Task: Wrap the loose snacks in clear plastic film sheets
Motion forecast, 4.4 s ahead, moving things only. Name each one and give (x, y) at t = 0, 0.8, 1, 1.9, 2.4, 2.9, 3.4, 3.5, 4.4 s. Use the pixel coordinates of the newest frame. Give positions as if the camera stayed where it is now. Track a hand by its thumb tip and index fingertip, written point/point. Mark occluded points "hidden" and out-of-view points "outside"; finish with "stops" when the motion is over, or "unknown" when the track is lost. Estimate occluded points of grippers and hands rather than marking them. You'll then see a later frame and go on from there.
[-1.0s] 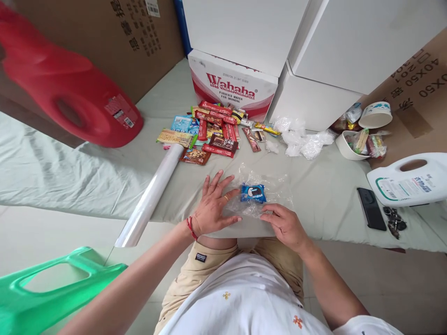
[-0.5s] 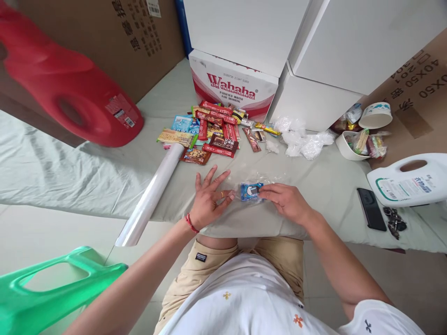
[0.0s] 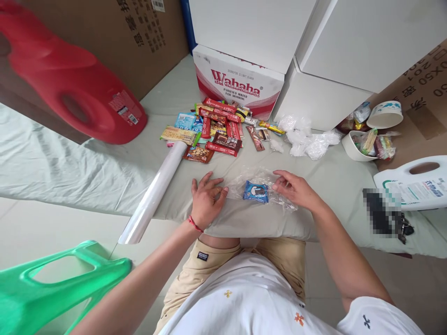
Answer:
left hand: (226, 189)/(227, 196) (225, 189)/(226, 195) (224, 189)/(224, 195) (237, 170)/(226, 162) (239, 154)/(239, 158) (254, 167)/(251, 169) (259, 176)/(252, 178) (257, 176)/(251, 178) (255, 173)/(254, 177)
right hand: (272, 188)/(271, 177) (290, 189)/(290, 176) (289, 192)/(286, 189) (245, 199)/(240, 187) (247, 197)/(242, 187) (247, 197)/(242, 188) (260, 192)/(248, 178) (259, 193)/(245, 183) (245, 201)/(232, 188)

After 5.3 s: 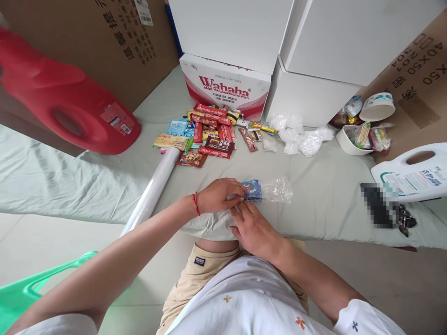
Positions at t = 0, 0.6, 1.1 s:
left hand: (242, 199)/(241, 204) (242, 213)/(249, 208) (219, 198)/(224, 192)
right hand: (231, 226)/(229, 207) (270, 205)/(261, 196) (247, 198)/(236, 196)

